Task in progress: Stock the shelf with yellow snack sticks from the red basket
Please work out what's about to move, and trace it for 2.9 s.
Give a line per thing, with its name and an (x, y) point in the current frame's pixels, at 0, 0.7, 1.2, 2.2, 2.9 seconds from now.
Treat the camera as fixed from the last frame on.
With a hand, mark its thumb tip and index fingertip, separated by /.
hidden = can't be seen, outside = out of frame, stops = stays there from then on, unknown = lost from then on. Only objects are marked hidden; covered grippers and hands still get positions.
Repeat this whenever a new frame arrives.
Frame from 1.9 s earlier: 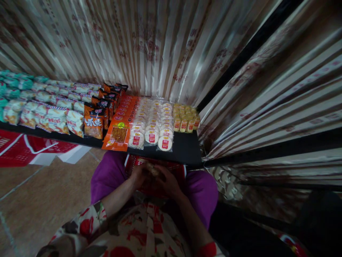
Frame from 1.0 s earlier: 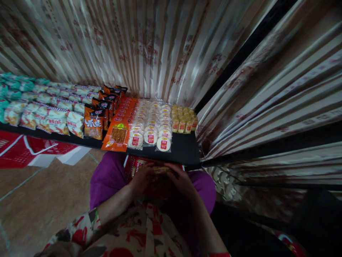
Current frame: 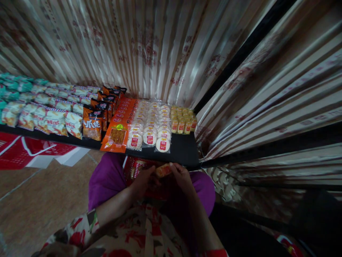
yellow wrapped snack stick: (163, 171) (171, 162) (181, 149) (195, 133) (199, 126)
right hand: (170, 164)/(168, 170) (179, 163)/(178, 159) (181, 159)/(184, 151) (193, 139)/(198, 133) (186, 138)/(188, 131)

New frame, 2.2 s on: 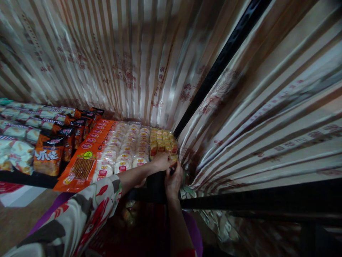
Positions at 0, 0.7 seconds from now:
yellow wrapped snack stick: (173, 160) (177, 152)
left hand: (172, 160)/(172, 159) (175, 149)/(175, 150)
right hand: (171, 167)/(177, 160) (164, 166)/(167, 157)

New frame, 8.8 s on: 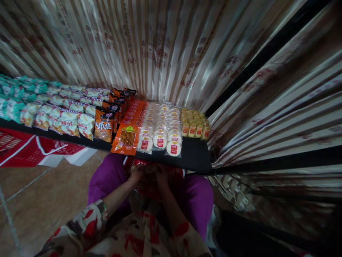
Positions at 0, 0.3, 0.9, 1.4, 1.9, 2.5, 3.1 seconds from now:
yellow wrapped snack stick: (149, 169) (152, 171) (154, 172) (157, 174) (158, 171) (166, 166) (186, 157)
left hand: (143, 172)/(146, 168) (144, 172)/(147, 168) (148, 174)/(152, 169) (153, 179)/(154, 172) (154, 176)/(156, 176) (164, 174)/(166, 174) (187, 163)/(186, 164)
right hand: (156, 169)/(156, 165) (157, 173)/(157, 166) (161, 174)/(161, 169) (165, 171)/(163, 168) (165, 166)/(163, 166) (173, 164)/(174, 159) (185, 163)/(189, 157)

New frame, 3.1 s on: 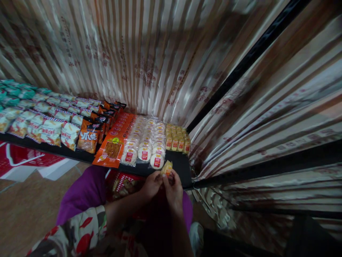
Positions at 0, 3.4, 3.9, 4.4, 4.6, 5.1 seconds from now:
yellow wrapped snack stick: (167, 169) (169, 149) (171, 148) (169, 148) stops
left hand: (166, 175)/(166, 177) (103, 187)/(107, 188) (169, 157)/(171, 151) stops
right hand: (165, 175)/(169, 170) (171, 156)/(174, 150) (171, 152)/(175, 147) stops

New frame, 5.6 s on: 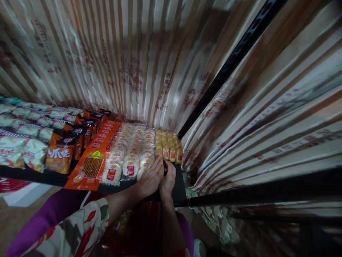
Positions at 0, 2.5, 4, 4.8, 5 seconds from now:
right hand: (164, 169)/(165, 162) (117, 200)/(117, 201) (125, 213)/(121, 203) (130, 213)/(132, 204) (132, 215)/(134, 204)

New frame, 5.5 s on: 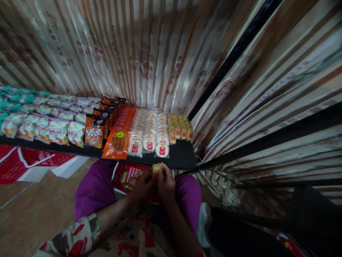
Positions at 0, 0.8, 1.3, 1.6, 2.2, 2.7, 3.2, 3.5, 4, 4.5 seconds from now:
yellow wrapped snack stick: (157, 169) (175, 160) (184, 153) (184, 147) (182, 137) stops
left hand: (153, 181)/(155, 178) (172, 167)/(171, 170) (174, 162)/(178, 158) (180, 156)/(178, 149) (183, 147)/(179, 140) stops
right hand: (162, 171)/(161, 164) (173, 163)/(179, 157) (181, 156)/(186, 151) (182, 148)/(187, 145) (181, 138)/(185, 135) (181, 139)/(184, 135) (181, 142)/(182, 137) stops

